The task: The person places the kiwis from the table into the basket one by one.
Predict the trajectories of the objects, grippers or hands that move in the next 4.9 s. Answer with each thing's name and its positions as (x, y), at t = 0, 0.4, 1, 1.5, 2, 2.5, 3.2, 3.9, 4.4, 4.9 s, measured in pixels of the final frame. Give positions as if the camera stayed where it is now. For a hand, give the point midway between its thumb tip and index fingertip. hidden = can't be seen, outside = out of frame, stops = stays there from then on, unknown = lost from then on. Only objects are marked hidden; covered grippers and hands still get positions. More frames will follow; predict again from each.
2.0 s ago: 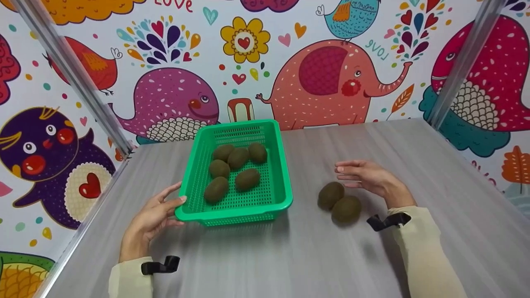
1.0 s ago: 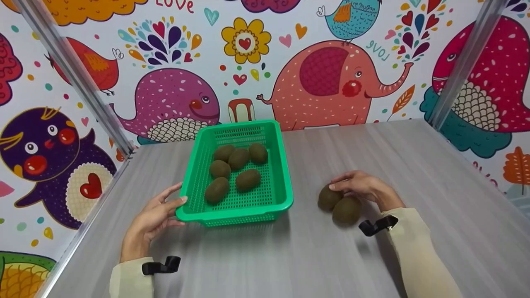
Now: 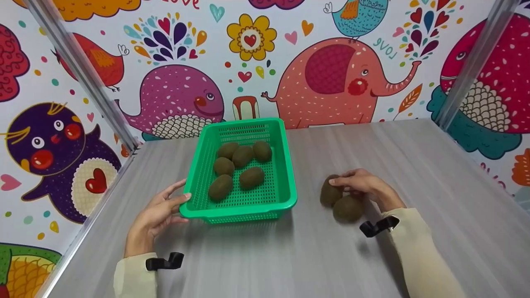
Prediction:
brown kiwi: (332, 190) (334, 170) (324, 161) (302, 148) (267, 137) (249, 141) (250, 158) (250, 162) stops
right hand: (333, 186) (336, 166) (325, 156) (304, 143) (269, 130) (249, 134) (254, 152) (260, 143) (281, 144) (313, 155)

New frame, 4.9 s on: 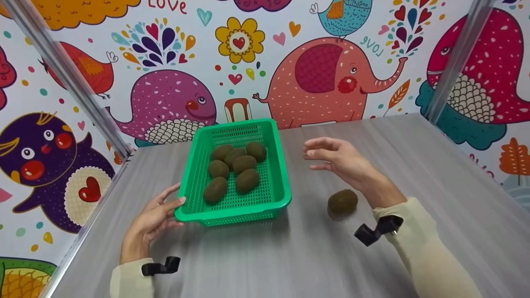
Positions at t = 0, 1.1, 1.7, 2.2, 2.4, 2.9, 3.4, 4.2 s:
brown kiwi: (343, 202) (343, 202) (343, 202) (343, 202) (343, 202) (342, 198) (336, 183) (333, 170)
right hand: (305, 154) (339, 177) (343, 194) (343, 202) (343, 203) (340, 200) (338, 181) (334, 165)

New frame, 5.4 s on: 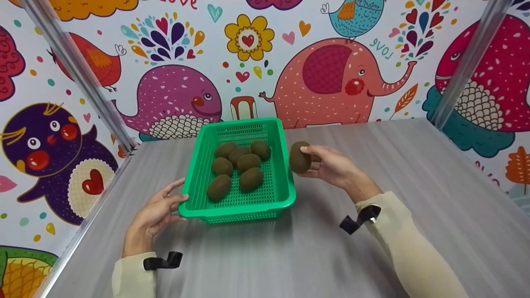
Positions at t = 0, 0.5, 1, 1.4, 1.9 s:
brown kiwi: (300, 157) (283, 151) (264, 145) (261, 150) (264, 156)
right hand: (299, 152) (280, 145) (263, 141) (259, 146) (263, 150)

